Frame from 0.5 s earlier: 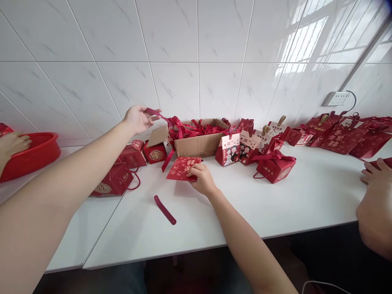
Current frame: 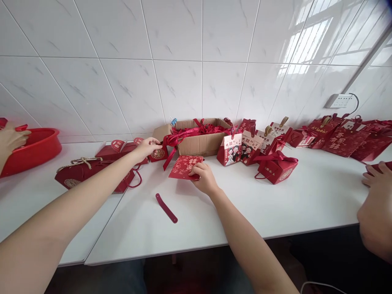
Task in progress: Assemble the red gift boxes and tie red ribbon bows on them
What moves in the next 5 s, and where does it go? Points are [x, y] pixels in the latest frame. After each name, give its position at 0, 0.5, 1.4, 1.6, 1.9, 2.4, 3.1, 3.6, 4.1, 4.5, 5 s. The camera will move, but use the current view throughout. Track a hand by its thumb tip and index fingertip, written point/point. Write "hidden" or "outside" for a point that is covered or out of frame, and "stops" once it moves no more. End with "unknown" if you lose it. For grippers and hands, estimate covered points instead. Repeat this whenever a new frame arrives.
red floral gift box with gold characters: [185, 167] [185, 168] [179, 185] [184, 193] [192, 176] [183, 170] [182, 171] [183, 169] [186, 170] [187, 170] [186, 176]
dark red handle strap with flower tab: [160, 145] [165, 157] [167, 160] [170, 155] [164, 165] [175, 182] [169, 182] [172, 179] [176, 180] [179, 179] [200, 162]
left hand: [164, 147]/[159, 144] [167, 157]/[166, 162] [168, 164]/[169, 170] [168, 160]/[169, 168] [163, 171]/[170, 173] [170, 182]/[179, 181] [175, 181]/[171, 178] [178, 183]/[174, 188] [177, 183]/[178, 187] [177, 182]/[179, 187] [170, 173]/[164, 162]
right hand: [194, 177]/[190, 178] [194, 177]/[191, 178] [184, 182]/[189, 181] [187, 177]/[193, 178] [195, 165]/[199, 167] [183, 188]/[171, 178] [183, 183]/[172, 179] [182, 184]/[171, 179] [182, 182]/[176, 180] [182, 181]/[180, 182] [202, 169]/[201, 166]

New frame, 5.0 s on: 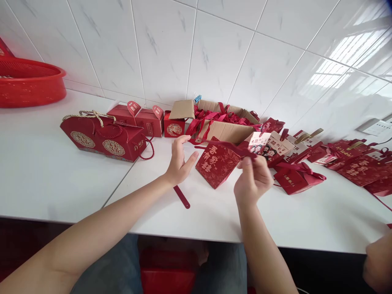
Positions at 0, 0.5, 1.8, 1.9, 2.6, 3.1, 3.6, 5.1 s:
red floral gift box with gold characters: [217, 163] [209, 167] [204, 190] [204, 189] [204, 188] [204, 189] [205, 181] [211, 175]
dark red handle strap with flower tab: [240, 152] hidden [210, 164] [211, 163] [210, 164] [210, 165] [211, 157] [207, 152]
left hand: [196, 154]/[191, 140] [211, 173]/[205, 141] [208, 172]/[202, 171] [208, 171]/[202, 171] [209, 171]/[204, 171] [209, 170]/[204, 171] [202, 155]/[206, 168] [207, 164]/[206, 165]

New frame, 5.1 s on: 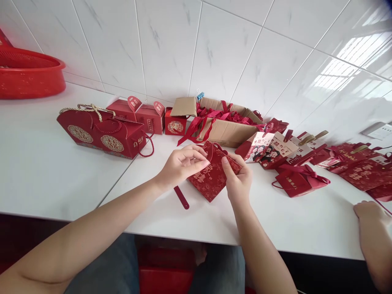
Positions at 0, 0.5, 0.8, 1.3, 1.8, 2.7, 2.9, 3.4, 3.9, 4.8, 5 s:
red floral gift box with gold characters: [212, 175] [208, 178] [207, 178] [206, 179] [205, 181] [201, 184] [201, 184] [201, 184] [202, 185] [202, 185] [199, 188]
left hand: [209, 164]/[207, 164] [209, 161]/[205, 157] [208, 160]/[205, 156] [207, 159]/[205, 155] [208, 158]/[201, 156] [208, 162]/[202, 150] [208, 162]/[202, 151] [208, 164]/[202, 152] [209, 174]/[207, 154] [207, 167]/[201, 146] [208, 165]/[200, 144]
right hand: [224, 158]/[222, 156] [217, 162]/[213, 159] [216, 162]/[213, 160] [215, 164]/[211, 160] [213, 166]/[208, 161] [208, 169]/[209, 169] [208, 171]/[209, 170] [210, 171]/[210, 171] [211, 172]/[208, 170] [213, 172]/[210, 174] [212, 172]/[211, 176]

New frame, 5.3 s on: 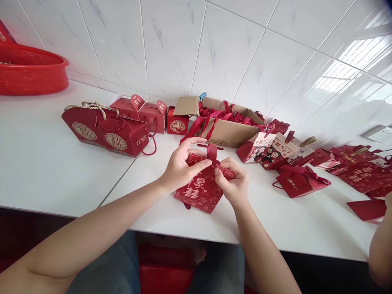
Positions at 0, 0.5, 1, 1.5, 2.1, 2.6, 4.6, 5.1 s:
red floral gift box with gold characters: [203, 187] [204, 187] [203, 190] [203, 186] [226, 159] [236, 151] [261, 151] [260, 151]
dark red handle strap with flower tab: [212, 154] [210, 154] [210, 159] [211, 151] [249, 141] [251, 134] [275, 137] [275, 138]
red gift box with gold emblem and red cord: [125, 136] [125, 136] [125, 136] [125, 136] [125, 136] [125, 136] [86, 152] [117, 158]
red gift box with gold emblem and gold cord: [83, 123] [83, 123] [83, 123] [83, 123] [83, 123] [83, 123] [112, 126] [144, 131]
left hand: [212, 161]/[206, 143] [211, 165]/[207, 146] [212, 165]/[207, 144] [206, 156]/[205, 141] [206, 165]/[207, 148] [204, 175]/[206, 160] [112, 96]/[117, 112] [139, 110]/[146, 122]
right hand: [216, 169]/[216, 173] [213, 169]/[213, 171] [214, 173]/[215, 176] [212, 168]/[215, 168] [239, 152]/[241, 153] [228, 155]/[236, 150] [253, 156]/[265, 156] [253, 156]/[265, 156]

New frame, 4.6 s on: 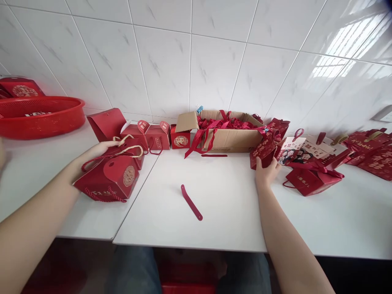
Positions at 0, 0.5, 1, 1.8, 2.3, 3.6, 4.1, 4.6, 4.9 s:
red gift box with gold emblem and red cord: [109, 180] [133, 180] [176, 164] stops
red gift box with gold emblem and gold cord: [127, 155] [152, 153] [177, 140] stops
plain red tapered gift box: [108, 126] [108, 126] [108, 126] [108, 126] [103, 129] [228, 169] stops
left hand: [124, 129]/[129, 139] [146, 134]/[153, 143] unknown
right hand: [257, 158]/[270, 157] [257, 158]/[270, 156] [257, 158]/[270, 156] [257, 158]/[269, 156] [256, 158]/[269, 156] [259, 157]/[270, 156] [260, 157]/[271, 156] [251, 136]/[248, 134] [225, 131]/[221, 128]

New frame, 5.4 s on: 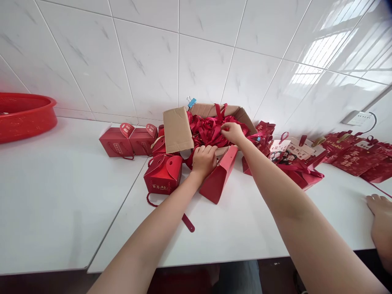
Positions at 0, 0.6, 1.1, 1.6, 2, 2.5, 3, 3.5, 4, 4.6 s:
cardboard box of red ribbons: [216, 130] [219, 131] [229, 136] stops
dark red handle strap with flower tab: [222, 129] [262, 157] [262, 161] [273, 148] [252, 148] [244, 162] [245, 162] [242, 165] [247, 176] [289, 183]
left hand: [214, 153]/[217, 148] [212, 151]/[215, 142] [228, 132]/[226, 133] [266, 132]/[262, 142] [254, 135]/[248, 150] [244, 154]/[246, 166] [246, 157]/[241, 171] [239, 160]/[240, 174] [246, 163]/[253, 180] [239, 169]/[226, 153]
right hand: [222, 131]/[219, 131] [259, 155]/[262, 159] [257, 160]/[259, 159] [257, 140]/[268, 135] [270, 141]/[263, 131] [254, 159]/[253, 149] [250, 168]/[254, 158] [249, 171]/[252, 165] [257, 177]/[257, 178] [306, 177]/[308, 176]

